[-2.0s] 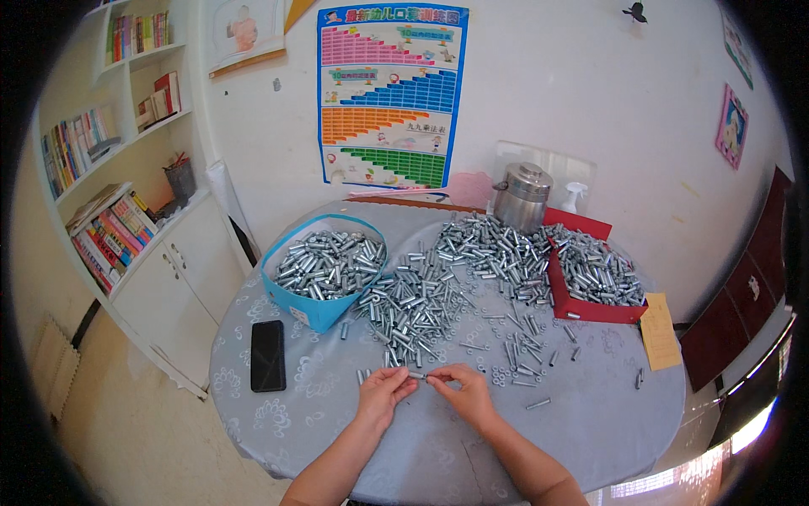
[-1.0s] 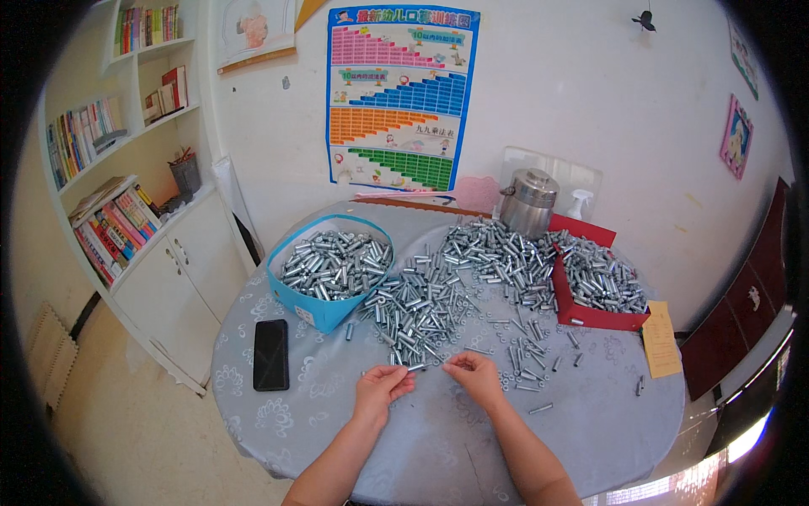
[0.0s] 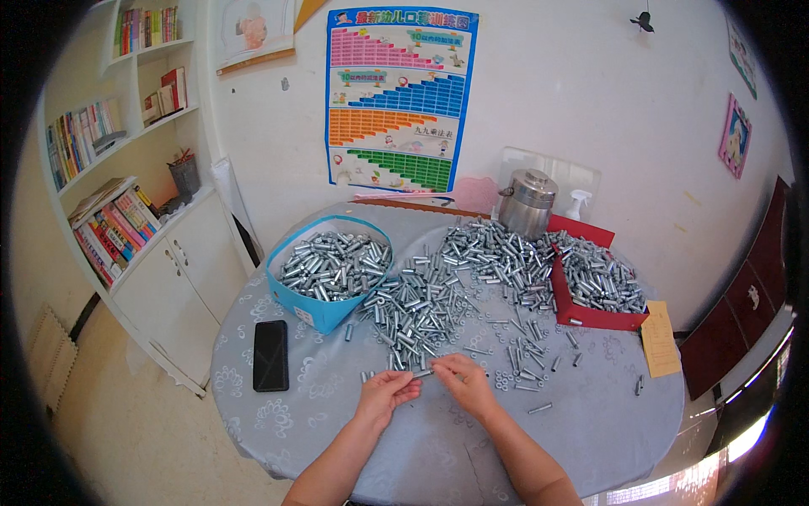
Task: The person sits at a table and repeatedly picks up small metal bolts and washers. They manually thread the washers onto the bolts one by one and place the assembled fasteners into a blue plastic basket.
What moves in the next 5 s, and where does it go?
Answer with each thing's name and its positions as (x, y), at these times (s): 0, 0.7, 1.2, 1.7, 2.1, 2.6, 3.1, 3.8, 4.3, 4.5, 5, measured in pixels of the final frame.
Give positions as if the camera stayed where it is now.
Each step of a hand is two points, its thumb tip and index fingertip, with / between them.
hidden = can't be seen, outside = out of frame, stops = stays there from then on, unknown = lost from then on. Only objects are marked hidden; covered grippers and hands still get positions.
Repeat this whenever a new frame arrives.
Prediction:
silver expansion bolt: (422, 373) (414, 368) (418, 372) (417, 369) (415, 367) (383, 349) hidden hidden hidden hidden hidden
right hand: (439, 369)/(434, 362) (441, 377)/(445, 367) (437, 374)/(434, 362) (442, 365)/(435, 371) (443, 364)/(434, 363) (443, 365)/(434, 375) (439, 368)/(438, 370) (433, 378)/(431, 371) (423, 385)/(422, 376) (428, 383)/(431, 378) (429, 383)/(433, 377)

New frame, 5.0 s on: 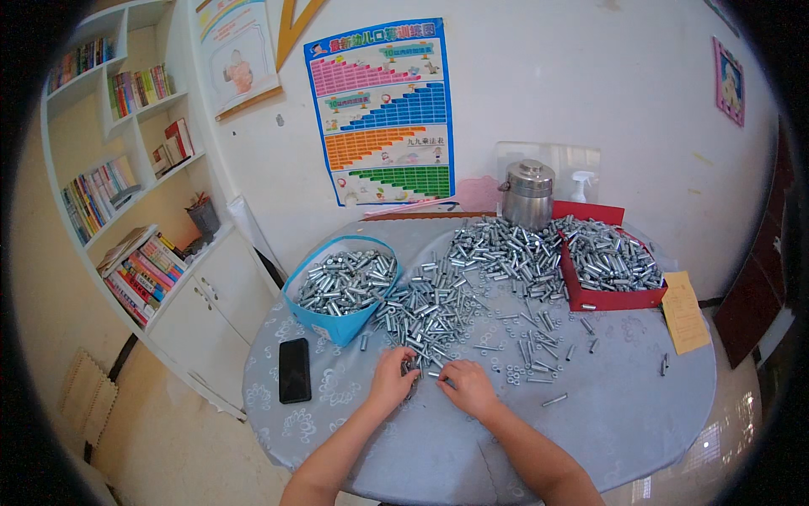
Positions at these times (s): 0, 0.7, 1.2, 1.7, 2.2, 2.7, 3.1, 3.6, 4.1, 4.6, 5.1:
silver metal sleeve: hidden (438, 369) (450, 361) (454, 359) (445, 370) (437, 381) (437, 370) (430, 367) (432, 369) (432, 371) (424, 364)
left hand: (420, 373)/(412, 356) (429, 379)/(424, 369) (434, 371)/(435, 362) (418, 370)/(421, 366) (426, 377)/(428, 372) (430, 380)/(433, 377) (426, 375)/(427, 371) (419, 371)/(420, 369) (419, 371)/(421, 371) (417, 374)/(422, 375) (409, 369)/(412, 368)
right hand: (442, 383)/(446, 378) (447, 370)/(448, 366) (450, 366)/(447, 359) (457, 367)/(456, 354) (453, 375)/(451, 365) (442, 387)/(437, 377) (491, 354)/(493, 348) (460, 366)/(466, 358) (453, 366)/(455, 362) (444, 369)/(443, 361) (465, 353)/(464, 347)

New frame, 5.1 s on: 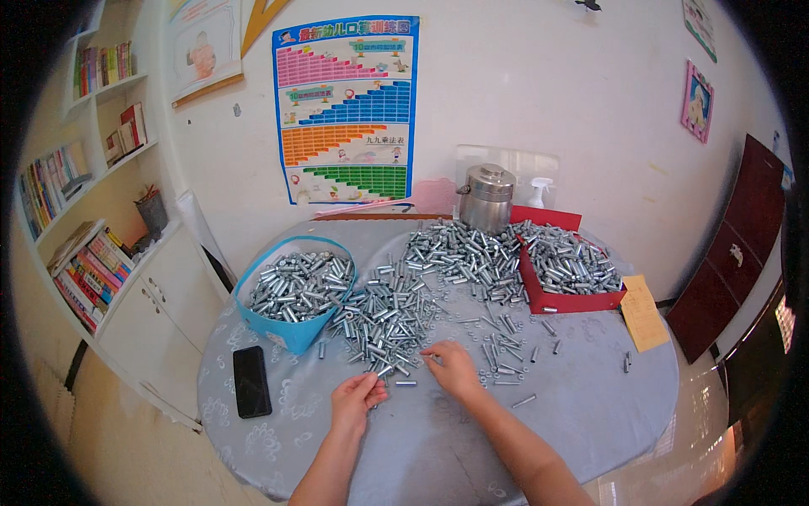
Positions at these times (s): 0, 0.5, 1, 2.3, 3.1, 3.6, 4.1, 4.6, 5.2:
silver metal bolt: (386, 372) (383, 371) (383, 371) (395, 379) (398, 381) (395, 380) (393, 378) (347, 355) hidden
silver metal sleeve: (387, 372) (384, 370) (384, 370) (397, 379) (398, 381) (395, 380) (393, 378) (347, 355) hidden
left hand: (372, 377)/(375, 376) (371, 375)/(374, 376) (370, 375)/(373, 375) (382, 381)/(385, 384) (383, 383)/(387, 385) (381, 381)/(385, 382) (379, 379)/(383, 381) (334, 361)/(336, 362) (353, 360)/(348, 351)
right hand: (429, 358)/(427, 352) (416, 361)/(421, 354) (421, 363)/(425, 358) (466, 355)/(466, 349) (415, 379)/(414, 370) (420, 370)/(415, 380) (417, 373)/(409, 383) (418, 374)/(414, 380) (414, 387)/(415, 379)

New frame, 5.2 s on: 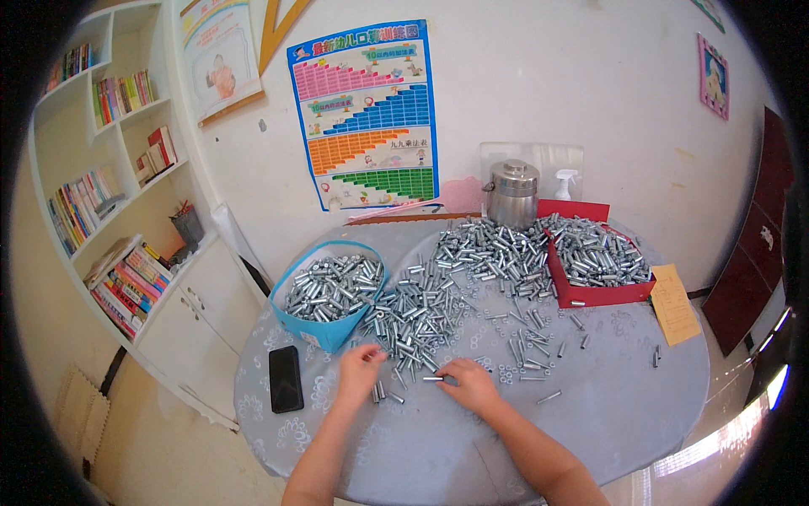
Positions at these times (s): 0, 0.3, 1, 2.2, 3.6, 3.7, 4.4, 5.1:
silver metal bolt: hidden hidden (403, 368) (423, 381) (426, 378) (425, 377) (427, 379) (419, 374)
silver metal sleeve: (432, 378) (432, 383) (441, 363) (429, 380) (428, 376) (427, 376) (427, 377) (421, 372)
left hand: (383, 357)/(378, 348) (402, 372)/(394, 367) (390, 371)/(391, 366) (413, 381)/(414, 376) stops
right hand: (442, 383)/(443, 375) (437, 387)/(438, 379) (441, 370)/(443, 353) (433, 388)/(430, 376) (489, 373)/(497, 366) (488, 372)/(494, 365) (445, 374)/(444, 368) (462, 360)/(464, 345)

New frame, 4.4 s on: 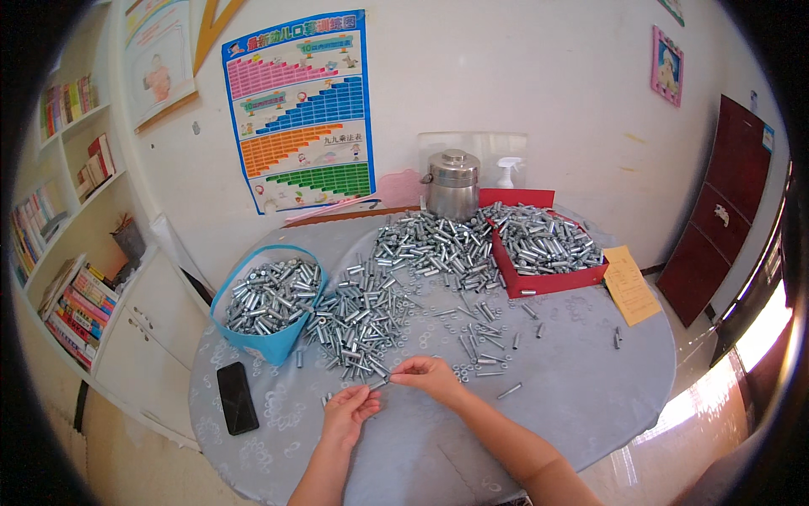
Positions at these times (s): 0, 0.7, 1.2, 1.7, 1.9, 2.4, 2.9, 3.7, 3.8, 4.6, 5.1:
right hand: (396, 378)/(394, 372) (413, 362)/(413, 346) (446, 373)/(457, 341) (439, 377)/(443, 347) (434, 350)/(433, 326) (423, 318)/(424, 314) (422, 324)/(425, 320) (418, 329)/(420, 324) (419, 330)/(420, 325) (414, 331)/(417, 326) (396, 371)/(396, 366)

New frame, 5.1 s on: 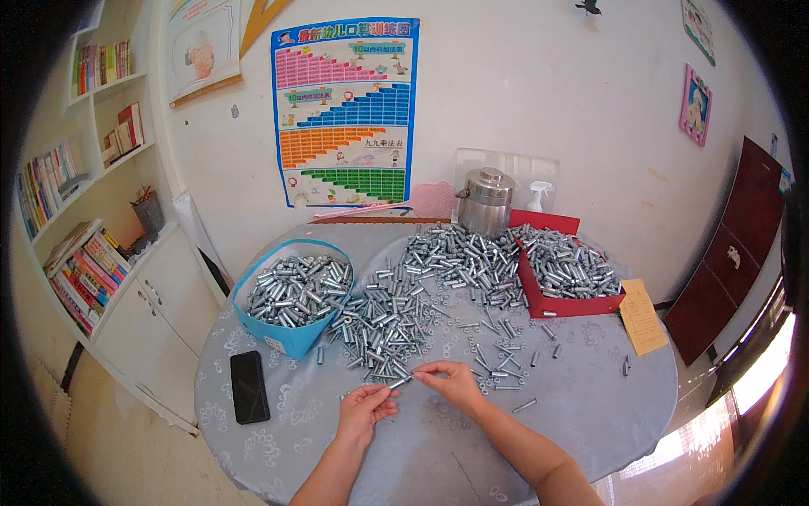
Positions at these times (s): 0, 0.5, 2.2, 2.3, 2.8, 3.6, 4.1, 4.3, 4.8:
silver metal bolt: (398, 383) (402, 389) (405, 391) (406, 391) (400, 385) (371, 372) (339, 360) hidden hidden
silver metal sleeve: (398, 383) (402, 389) (406, 391) (406, 391) (400, 385) (371, 372) (339, 360) hidden hidden
left hand: (385, 390)/(386, 388) (388, 392)/(391, 391) (393, 395)/(394, 392) (394, 395)/(395, 392) (386, 389)/(387, 388) (360, 379)/(361, 378) (328, 368)/(327, 368) (301, 343)/(300, 341) (346, 356)/(344, 346)
right hand: (420, 377)/(419, 372) (418, 389)/(414, 379) (423, 385)/(422, 389) (423, 385)/(423, 392) (429, 376)/(420, 388) (450, 362)/(446, 366) (492, 373)/(489, 367) (487, 370)/(486, 363) (480, 365)/(480, 358)

